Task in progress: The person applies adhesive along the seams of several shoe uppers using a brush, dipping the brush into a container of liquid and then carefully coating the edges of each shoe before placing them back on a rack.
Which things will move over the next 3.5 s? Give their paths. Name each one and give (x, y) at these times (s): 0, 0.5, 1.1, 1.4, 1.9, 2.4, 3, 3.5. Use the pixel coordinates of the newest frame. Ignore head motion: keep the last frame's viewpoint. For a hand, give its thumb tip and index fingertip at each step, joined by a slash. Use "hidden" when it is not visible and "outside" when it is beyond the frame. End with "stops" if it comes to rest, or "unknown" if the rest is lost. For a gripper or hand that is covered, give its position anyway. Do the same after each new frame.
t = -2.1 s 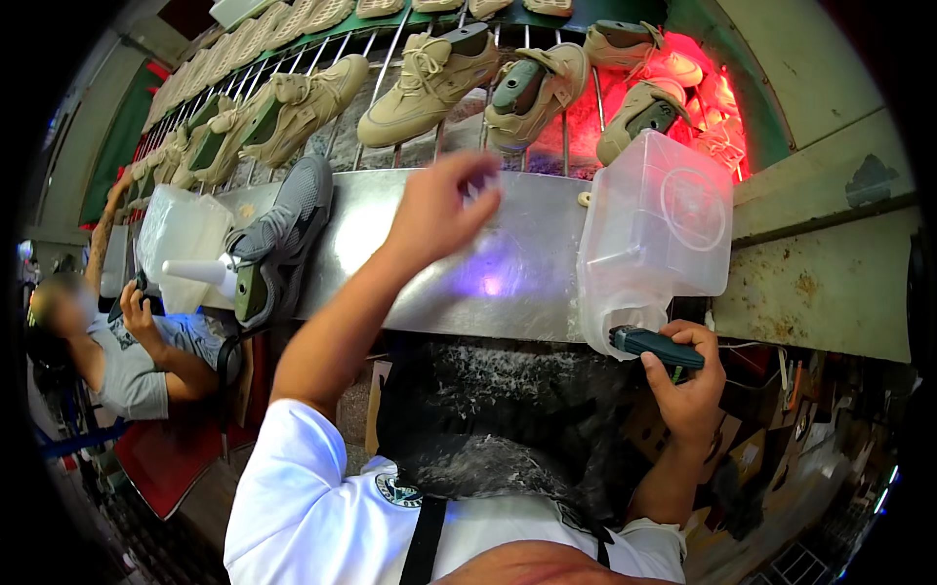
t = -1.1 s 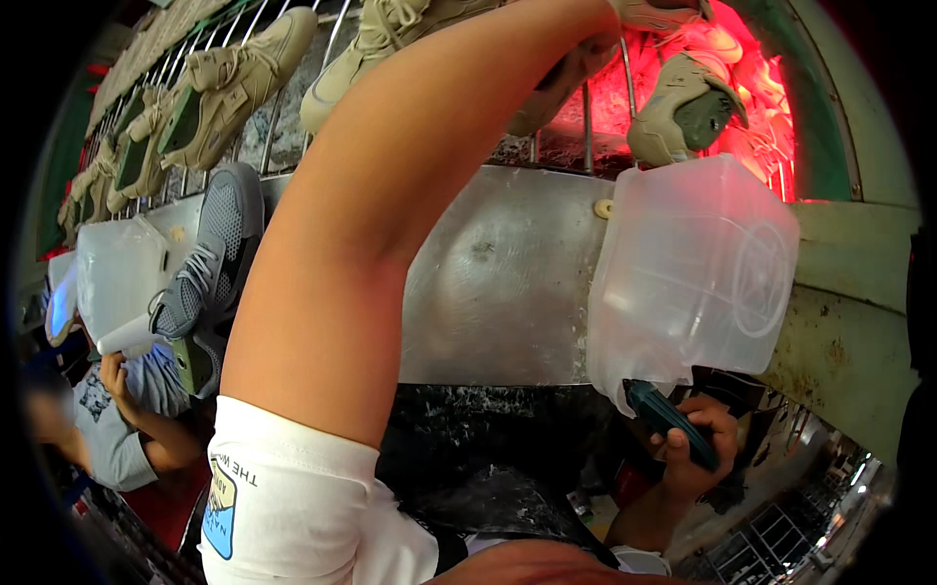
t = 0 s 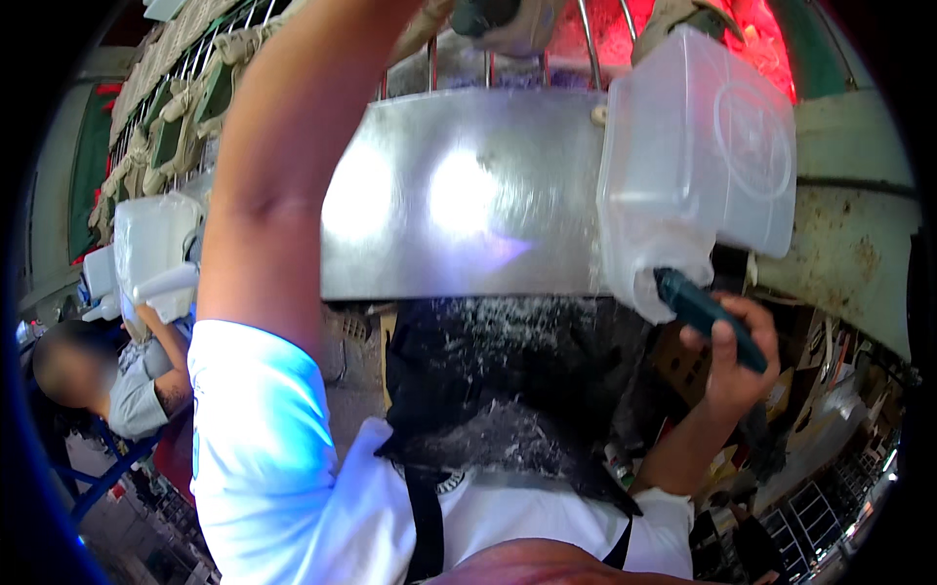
dark green glue brush: (709, 317) (696, 280) (687, 291) (686, 281) (517, 250) (522, 272) (519, 290) (540, 236)
beige shoe upper on blue last: (425, 22) (326, 127) (340, 109) (285, 240) (396, 304) (395, 310) (394, 307) (397, 314)
left hand: outside (369, 225)/(289, 125) (415, 212)/(353, 102) (364, 246)/(298, 171) (401, 326)/(354, 343) (409, 325)/(353, 342) (416, 331)/(347, 354) (421, 348)/(372, 363)
right hand: (718, 321)/(729, 296) (686, 279)/(704, 262) (687, 284)/(691, 270) (696, 283)/(688, 271) (554, 269)/(522, 252) (524, 295)/(525, 259) (513, 301)/(520, 277) (530, 245)/(536, 212)

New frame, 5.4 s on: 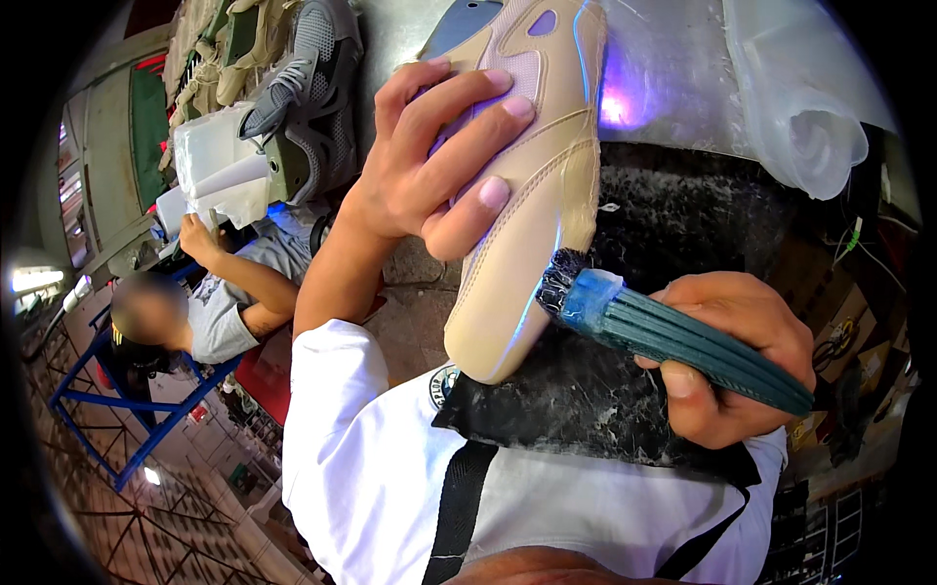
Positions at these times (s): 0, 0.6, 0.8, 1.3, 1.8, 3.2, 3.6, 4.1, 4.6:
dark green glue brush: (674, 336) (717, 182) (718, 229) (711, 366) (709, 495) (891, 225) hidden (840, 140) (755, 96)
beige shoe upper on blue last: (527, 175) (539, 177) (535, 183) (545, 192) (588, 169) outside outside outside outside
left hand: (510, 170)/(502, 175) (512, 169)/(516, 174) (513, 168)/(516, 172) (526, 146)/(525, 132) (546, 115)/(557, 41) (528, 114)/outside (544, 112)/outside (553, 80)/outside (567, 21)/outside
right hand: (666, 369)/(680, 302) (732, 201)/(709, 151) (735, 252)/(719, 201) (703, 382)/(723, 339) (681, 530)/(760, 461) unknown

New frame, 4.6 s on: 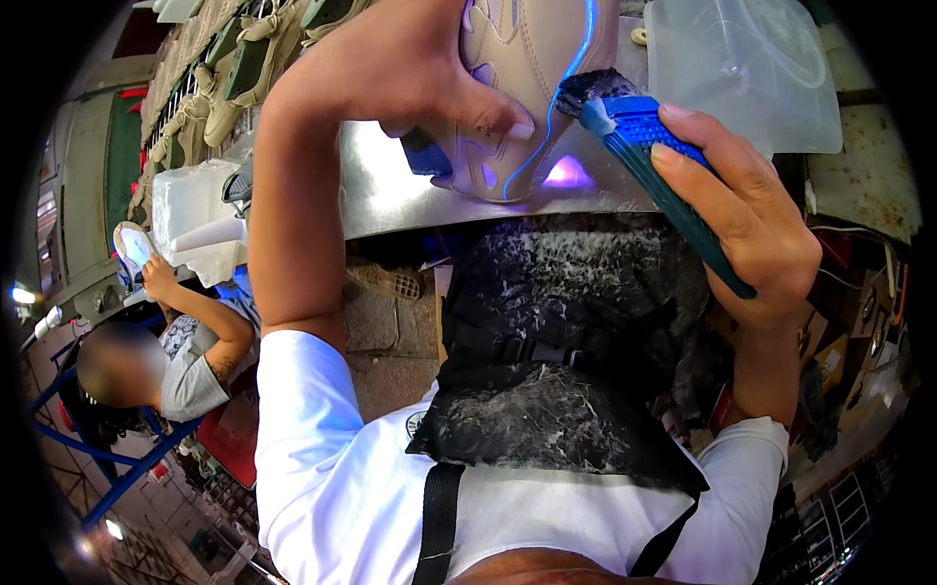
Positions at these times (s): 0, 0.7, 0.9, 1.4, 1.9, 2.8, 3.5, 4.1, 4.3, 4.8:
dark green glue brush: (659, 168) (645, 170) (649, 152) (793, 229) (753, 214) (747, 246) (758, 286) (699, 296) (684, 319) (682, 350)
beige shoe upper on blue last: (520, 80) (498, 91) (502, 92) (403, 67) (410, 75) (522, 222) (533, 231) (526, 220) (529, 208) (522, 223)
left hand: (513, 122)/outside (494, 109)/outside (502, 121)/outside (430, 189)/(395, 69) (438, 189)/(357, 68) (474, 242)/(512, 66) (489, 285)/(522, 83) (486, 243)/(504, 59) (490, 215)/(489, 47) (497, 213)/(487, 50)
right hand: (674, 198)/(664, 148) (645, 187)/(640, 137) (649, 168)/(649, 114) (810, 228)/(804, 201) (763, 217)/(759, 206) (732, 329)/(745, 256) (751, 299)/(772, 237) (693, 313)/(718, 265) (680, 344)/(701, 293) (682, 382)/(686, 331)

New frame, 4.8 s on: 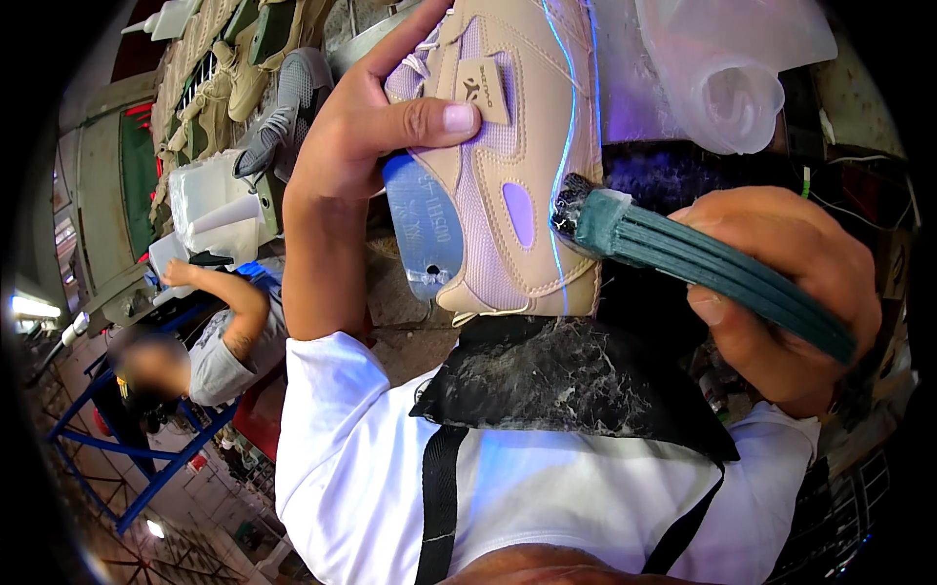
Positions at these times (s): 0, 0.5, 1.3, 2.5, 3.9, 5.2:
dark green glue brush: (703, 260) (730, 271) (825, 217) (842, 155) (792, 100) (804, 163)
beige shoe upper on blue last: (515, 146) (508, 157) (496, 137) (492, 165) (518, 126) hidden
left hand: (471, 120)/outside (469, 99)/(465, 7) (417, 64)/(467, 59) (516, 193)/(590, 217) (434, 68)/outside unknown
right hand: (708, 302)/(703, 234) (737, 310)/(738, 227) (840, 275)/(799, 158) (865, 187)/(830, 143) (802, 143)/(780, 77) (779, 201)/(807, 144)

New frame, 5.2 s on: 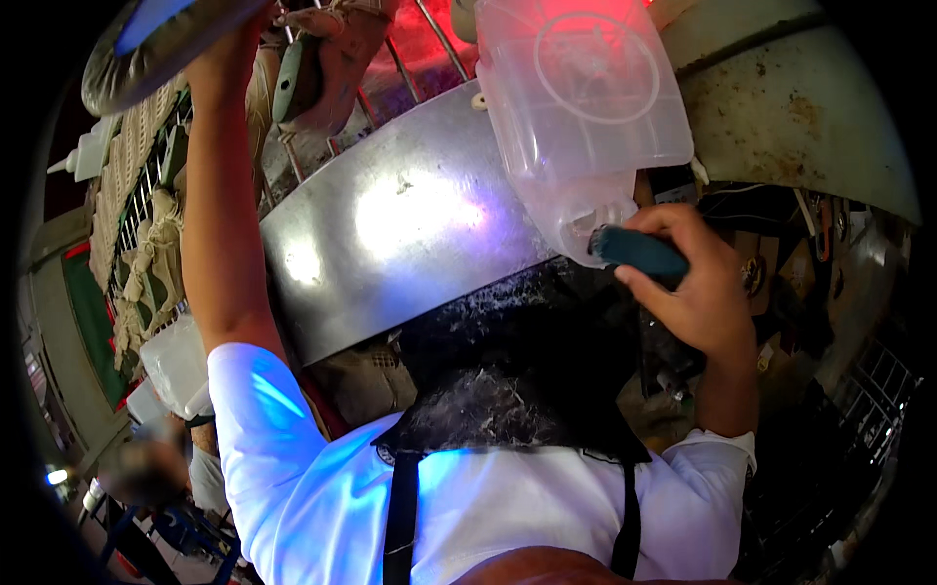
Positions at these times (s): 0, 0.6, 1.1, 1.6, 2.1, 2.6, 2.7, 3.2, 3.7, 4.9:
dark green glue brush: (638, 252) (628, 222) (628, 222) (628, 222) (628, 222) (628, 222) (628, 222) (584, 242) (620, 240) (615, 228)
beige shoe upper on blue last: (168, 37) (240, 17) outside outside (539, 0) outside outside outside outside hidden
beige laced shoe upper: (466, 18) (466, 18) outside outside outside hidden hidden hidden hidden hidden
right hand: (629, 276)/(646, 224) outside outside outside outside (655, 6)/outside (661, 147)/(654, 87) (609, 240)/(596, 195) (623, 234)/(635, 202) (620, 208)/(619, 189)

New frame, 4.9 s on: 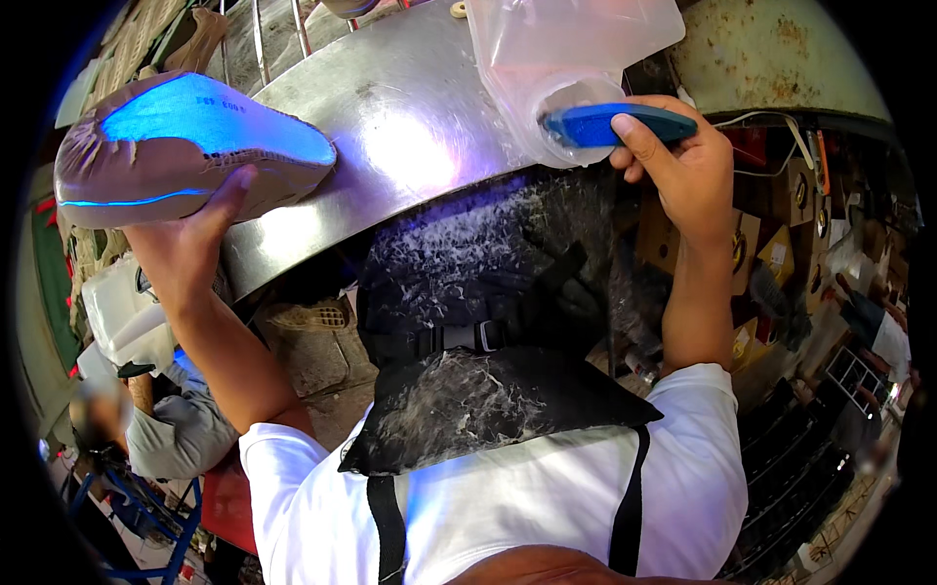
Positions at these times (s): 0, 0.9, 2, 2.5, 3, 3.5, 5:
dark green glue brush: (618, 126) (396, 175) (420, 193) (411, 138) (409, 140) (448, 258) (456, 252)
beige shoe upper on blue last: (193, 149) (321, 267) (322, 255) (327, 253) (324, 255) (324, 260) (330, 291)
left hand: (224, 168)/(172, 129) (345, 303)/(290, 331) (349, 309)/(302, 352) (342, 333)/(320, 362) (333, 340)/(317, 360) (337, 337)/(321, 351) (326, 263)/(294, 272)
right hand: (617, 126)/(614, 109) (450, 189)/(412, 181) (440, 205)/(416, 180) (428, 149)/(418, 123) (433, 154)/(423, 125) (453, 274)/(438, 249) (504, 268)/(463, 260)

